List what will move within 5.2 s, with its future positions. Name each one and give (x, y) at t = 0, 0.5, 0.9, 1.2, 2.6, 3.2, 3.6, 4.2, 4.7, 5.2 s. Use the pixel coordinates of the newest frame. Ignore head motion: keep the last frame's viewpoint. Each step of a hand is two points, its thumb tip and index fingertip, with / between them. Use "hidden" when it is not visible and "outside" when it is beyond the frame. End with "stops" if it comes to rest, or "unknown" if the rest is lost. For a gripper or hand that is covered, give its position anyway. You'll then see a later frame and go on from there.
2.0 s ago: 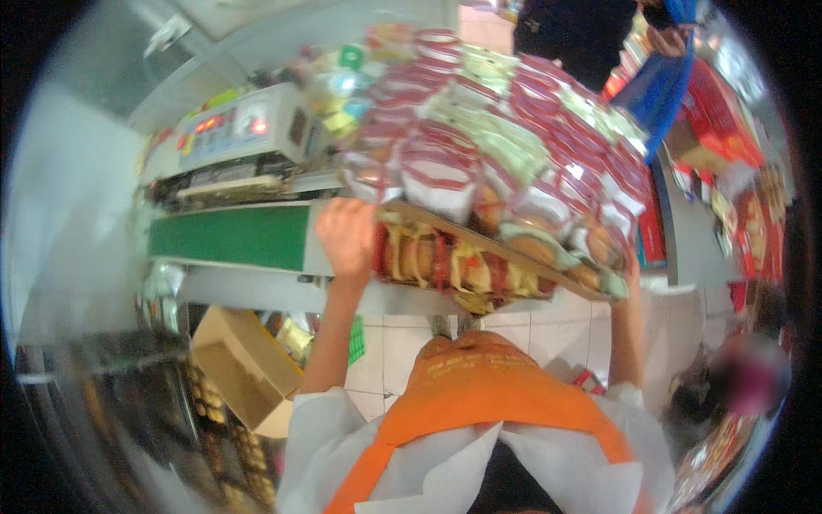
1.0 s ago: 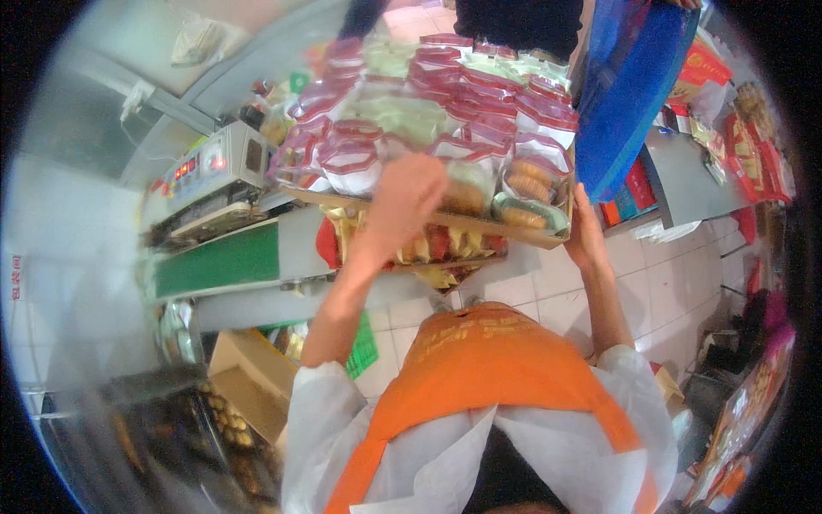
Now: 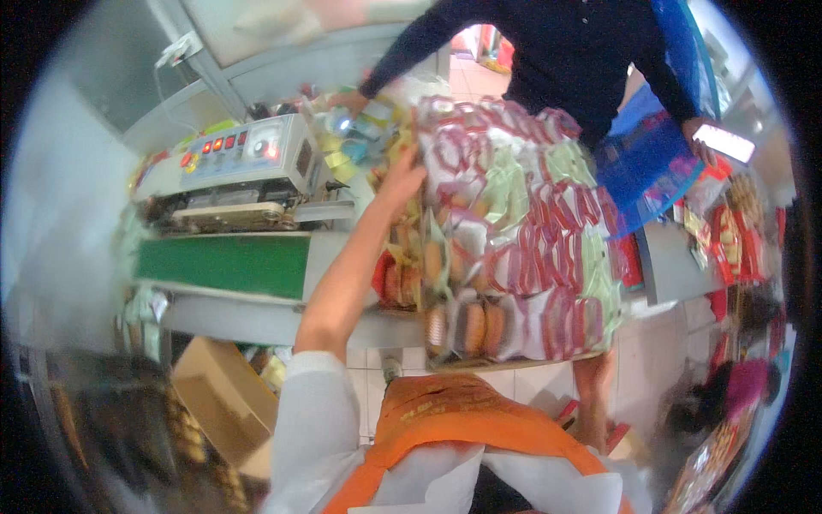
cardboard tray of bagged pastries: (516, 231) (482, 247) (489, 250) (491, 222) (471, 200) stops
red-and-white pastry packet: hidden hidden hidden hidden (284, 265) (269, 235) (276, 215) (299, 252) (303, 229) (303, 230)
left hand: (425, 169)/(420, 149) (365, 246)/(343, 210) (408, 332)/(388, 299) (359, 225)/(367, 213) (365, 330)/(368, 268) (292, 245)/(303, 243) (305, 255)/(307, 243) (311, 266)/(309, 249) (322, 241)/(326, 240) (310, 236)/(314, 237)
right hand: (607, 343)/(595, 322) (559, 374)/(544, 364) (637, 263)/(631, 250) (607, 310)/(617, 287) (414, 345)/(419, 331) (327, 233)/(326, 232) (333, 231)/(349, 215) (346, 254)/(341, 259) (354, 225)/(347, 232) (346, 229)/(344, 234)

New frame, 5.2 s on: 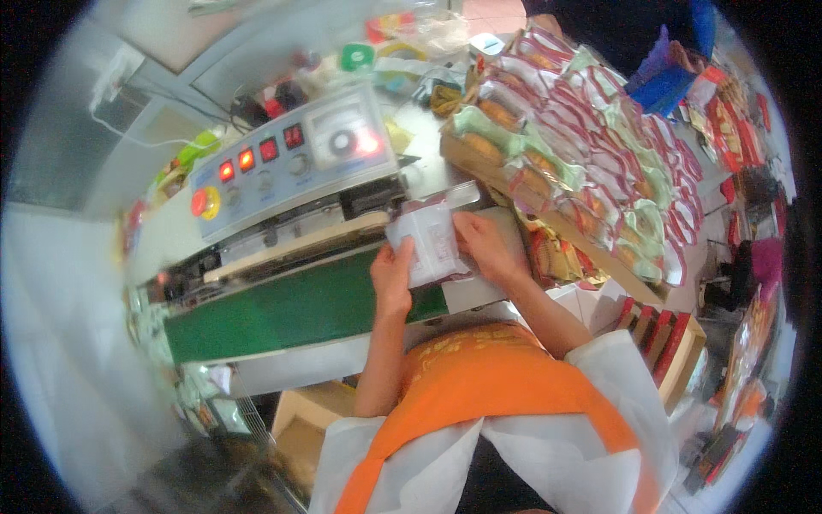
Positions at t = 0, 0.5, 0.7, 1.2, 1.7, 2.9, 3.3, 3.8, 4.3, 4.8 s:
cardboard tray of bagged pastries: (578, 161) (578, 161) (578, 161) (578, 161) (578, 161) (578, 161) (578, 161) (577, 160) (577, 179) (556, 177)
red-and-white pastry packet: (428, 243) (419, 247) (404, 254) (284, 313) stops
red-and-white pastry packet: (533, 190) (535, 184) (546, 173) (553, 152) (518, 259) (415, 250) (428, 252) (653, 264) stops
left hand: (411, 241)/(410, 239) (393, 245)/(390, 240) (391, 267)/(360, 253) (477, 260)/(451, 221) (530, 263)/(496, 218) (412, 243)/(408, 241) (376, 264)/(361, 254) (545, 229)/(518, 205) (495, 112)/(491, 111) (538, 262)/(515, 217)
right hand: (456, 219)/(447, 224) (557, 209)/(553, 193) (569, 188)/(566, 176) (594, 162)/(591, 152) (520, 262)/(521, 245) (451, 225)/(443, 225) (603, 314)/(586, 302) (682, 172)/(668, 151) (674, 286)/(659, 282) (707, 187)/(697, 181)

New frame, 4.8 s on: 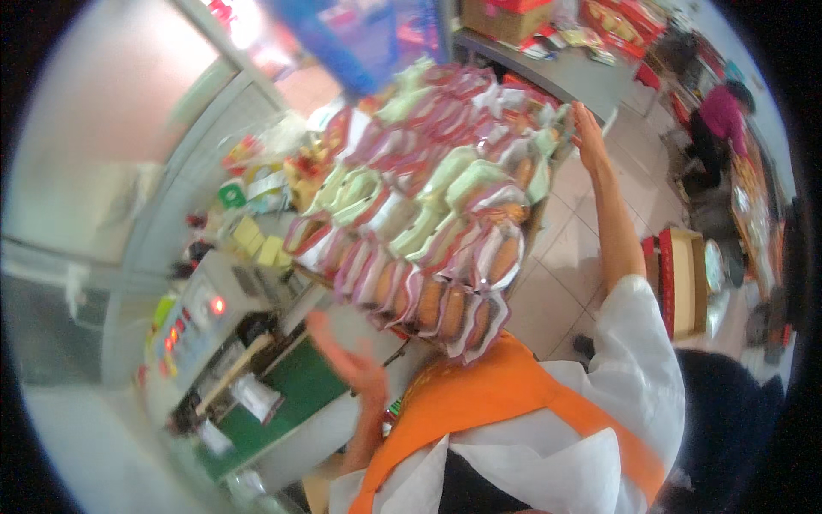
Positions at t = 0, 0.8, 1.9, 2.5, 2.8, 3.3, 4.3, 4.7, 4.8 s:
cardboard tray of bagged pastries: (430, 206) (432, 197) (423, 189) stops
pale green pastry packet: hidden (510, 257) (378, 342) (361, 371) (331, 353) (309, 344) (198, 436) stops
red-and-white pastry packet: hidden (321, 276) (321, 276) (321, 276) (321, 276) (321, 276) (294, 340) (319, 337) (319, 337)
left hand: (359, 337)/(317, 315) (278, 250)/(294, 237) (361, 352)/(368, 335) (353, 371)/(365, 360) (341, 361)/(337, 352) (305, 347)/(313, 343) (307, 361)/(288, 334) (321, 344)/(321, 338) (321, 343)/(322, 338)
right hand: (582, 107)/(570, 108) (605, 249)/(603, 232) (404, 305)/(392, 289) (370, 369)/(358, 348) (347, 342)/(344, 329) (322, 323)/(324, 326) (316, 314)/(303, 300) (329, 327)/(332, 300) (327, 322)/(331, 301)

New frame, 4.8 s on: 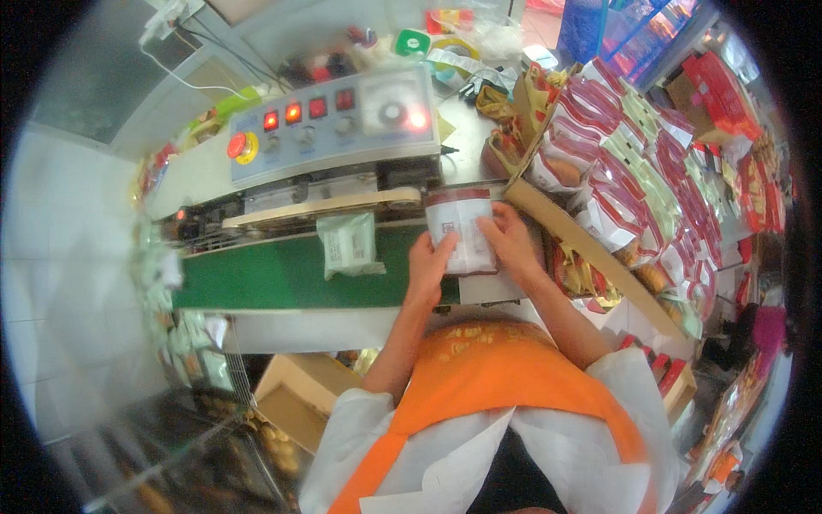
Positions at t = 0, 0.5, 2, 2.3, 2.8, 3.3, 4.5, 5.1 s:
red-and-white pastry packet: (461, 230) (429, 234) (335, 242) stops
red-and-white pastry packet: (559, 168) (559, 168) (439, 232) (423, 237) (176, 266) stops
red-and-white pastry packet: (606, 220) (606, 220) (606, 220) (606, 220) (593, 230) (495, 258) (442, 232) (325, 234)
left hand: (453, 236)/(448, 231) (417, 234)/(411, 228) (430, 223)/(427, 224) (393, 235)/(384, 229) (527, 272)/(509, 219) (503, 273)/(486, 250) (424, 228)/(420, 228) (431, 258)/(393, 233)
right hand: (480, 222)/(488, 206) (502, 233)/(503, 207) (473, 207)/(462, 217) (561, 248)/(564, 225) (622, 280)/(627, 262) (503, 266)/(512, 252) (490, 222)/(477, 222) (634, 226)/(637, 210)

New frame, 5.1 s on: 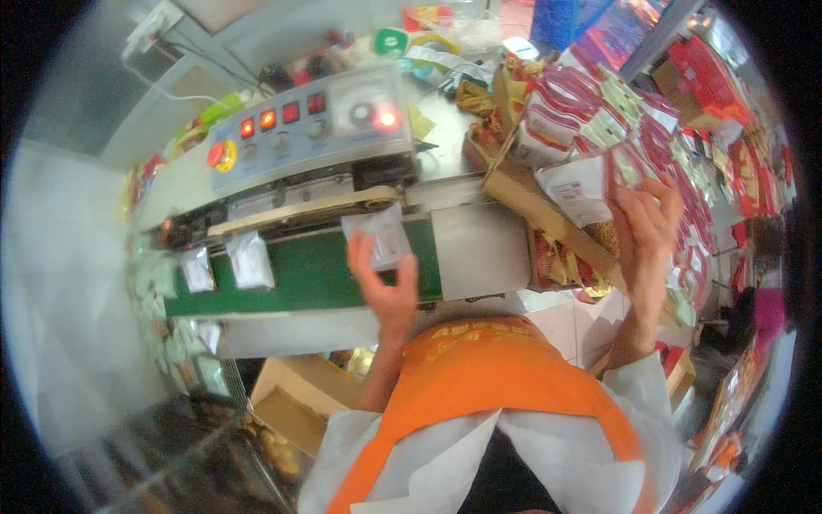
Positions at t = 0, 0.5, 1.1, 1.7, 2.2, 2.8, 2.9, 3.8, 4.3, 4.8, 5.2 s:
red-and-white pastry packet: (581, 189) (451, 247) (428, 231) (393, 231) (157, 268) stops
red-and-white pastry packet: (541, 144) (541, 144) (541, 144) (550, 137) (465, 246) (425, 232) (422, 232) (292, 241) stops
red-and-white pastry packet: hidden (578, 182) (578, 182) (578, 182) (578, 182) (578, 182) (578, 182) (524, 222) (441, 234) (412, 224) (293, 244)
left hand: (408, 257)/(369, 234) (455, 258)/(446, 237) (419, 224)/(418, 225) (392, 250)/(358, 232) (465, 261)/(448, 232) (418, 224)/(414, 224) (415, 225)/(411, 224) (486, 273)/(453, 217) (440, 235)/(435, 228) (408, 224)/(406, 225) (375, 248)/(352, 236)
right hand: (616, 212)/(618, 195) (493, 239)/(490, 218) (453, 206)/(444, 213) (565, 148)/(561, 130) (490, 245)/(485, 220) (451, 200)/(443, 209) (452, 202)/(443, 210) (571, 258)/(565, 238) (461, 217)/(459, 210) (451, 208)/(442, 210) (567, 130)/(567, 110)

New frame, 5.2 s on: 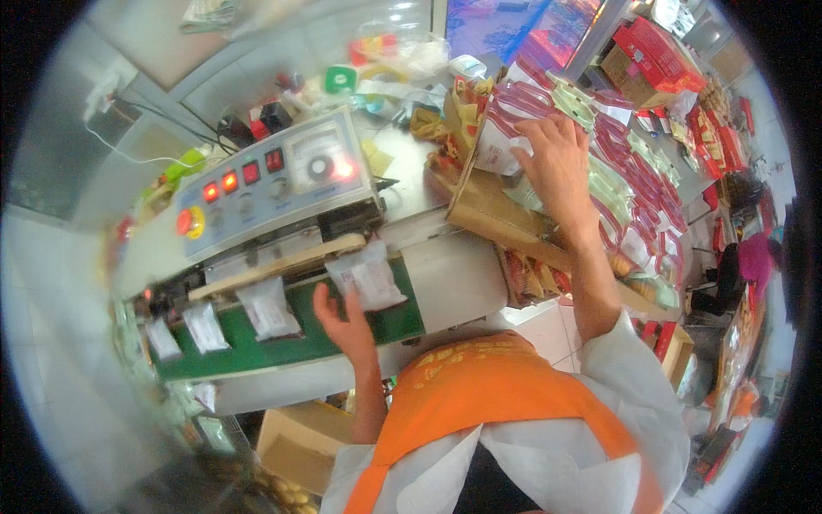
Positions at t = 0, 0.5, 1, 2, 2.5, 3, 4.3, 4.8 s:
red-and-white pastry packet: (503, 145) (506, 176) (421, 273) (363, 276) (324, 299) stops
pale green pastry packet: (529, 193) (529, 193) (529, 193) (547, 178) (441, 289) (416, 278) (357, 280) (318, 300)
red-and-white pastry packet: hidden hidden (509, 131) (509, 131) (509, 131) (509, 131) (514, 127) (441, 277)
left hand: (352, 294)/(329, 285) (439, 295)/(395, 253) (414, 268)/(409, 261) (360, 293)/(332, 280) (454, 290)/(431, 264) (414, 281)/(404, 268) (384, 297)/(359, 277) (441, 294)/(424, 273)
right hand: (522, 151)/(520, 131) (546, 219)/(530, 198) (434, 249)/(426, 248) (561, 179)/(563, 164) (481, 273)/(478, 243) (453, 269)/(456, 240) (533, 127)/(530, 113) (463, 280)/(449, 248)

